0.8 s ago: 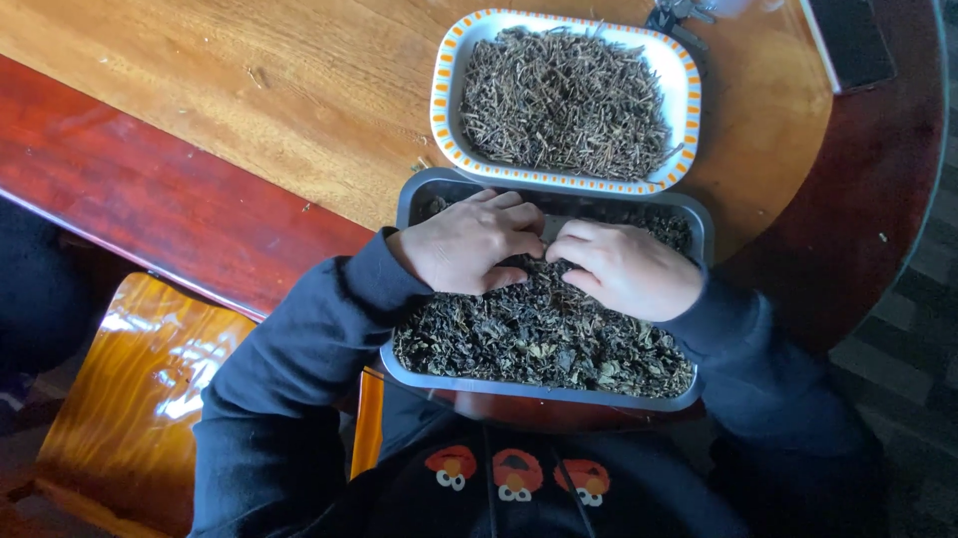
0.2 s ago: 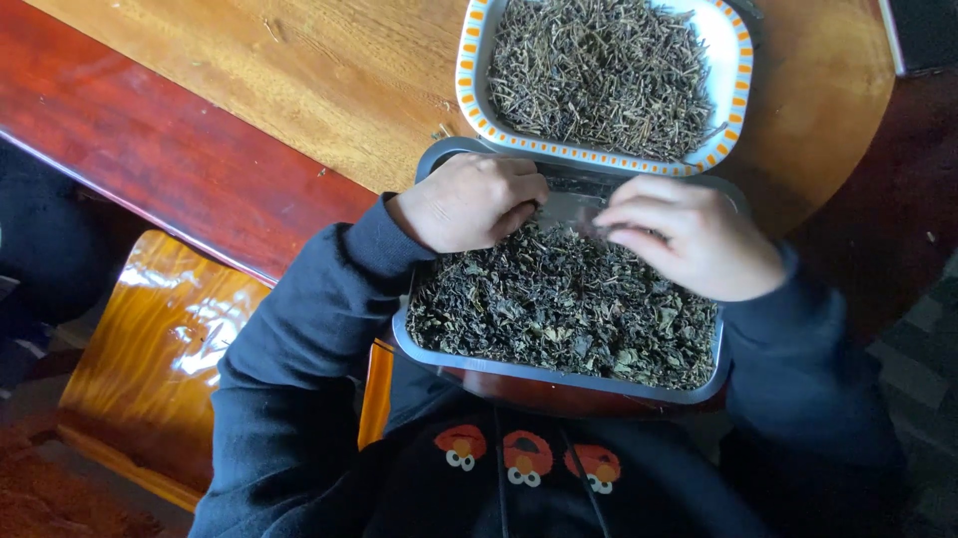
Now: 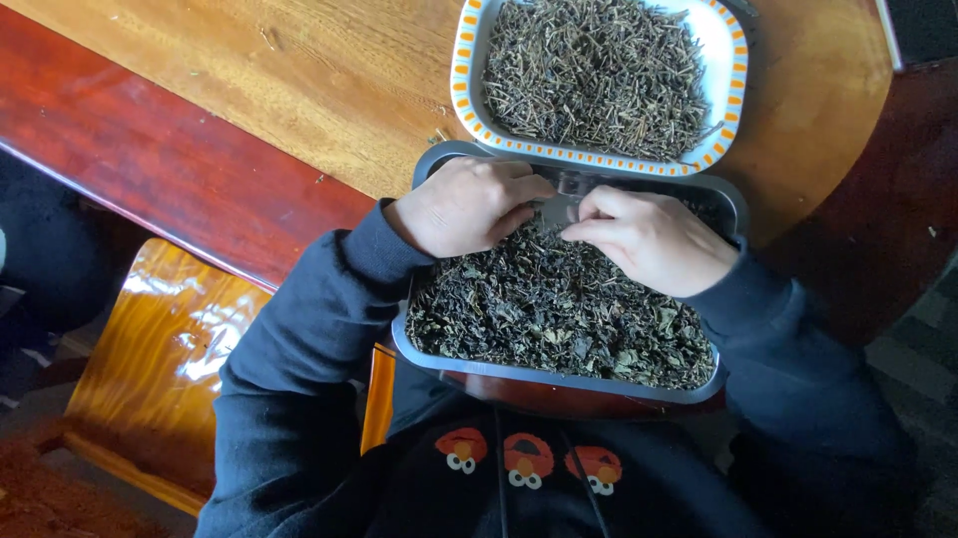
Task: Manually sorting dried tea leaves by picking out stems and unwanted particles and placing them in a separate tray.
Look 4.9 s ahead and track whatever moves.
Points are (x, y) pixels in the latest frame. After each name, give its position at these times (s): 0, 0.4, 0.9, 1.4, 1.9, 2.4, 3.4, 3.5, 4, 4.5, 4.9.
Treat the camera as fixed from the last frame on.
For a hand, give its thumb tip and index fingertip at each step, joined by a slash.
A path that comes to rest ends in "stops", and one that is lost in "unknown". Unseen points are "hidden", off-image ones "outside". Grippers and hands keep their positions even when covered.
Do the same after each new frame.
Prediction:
left hand: (533, 211)/(541, 203) (542, 227)/(545, 224) (543, 227)/(538, 221) (548, 212)/(546, 214) (545, 207)/(572, 203) (558, 168)/(572, 164) (520, 235)/(556, 261) (508, 216)/(548, 249) (521, 194)/(545, 211) stops
right hand: (590, 234)/(573, 236) (598, 223)/(588, 226) (588, 238)/(586, 234) (606, 219)/(590, 222) (689, 189)/(682, 155) (685, 259)/(683, 197) (660, 255)/(638, 236) (650, 232)/(634, 217) (582, 267)/(582, 263) (603, 241)/(602, 243) (687, 223)/(675, 187)

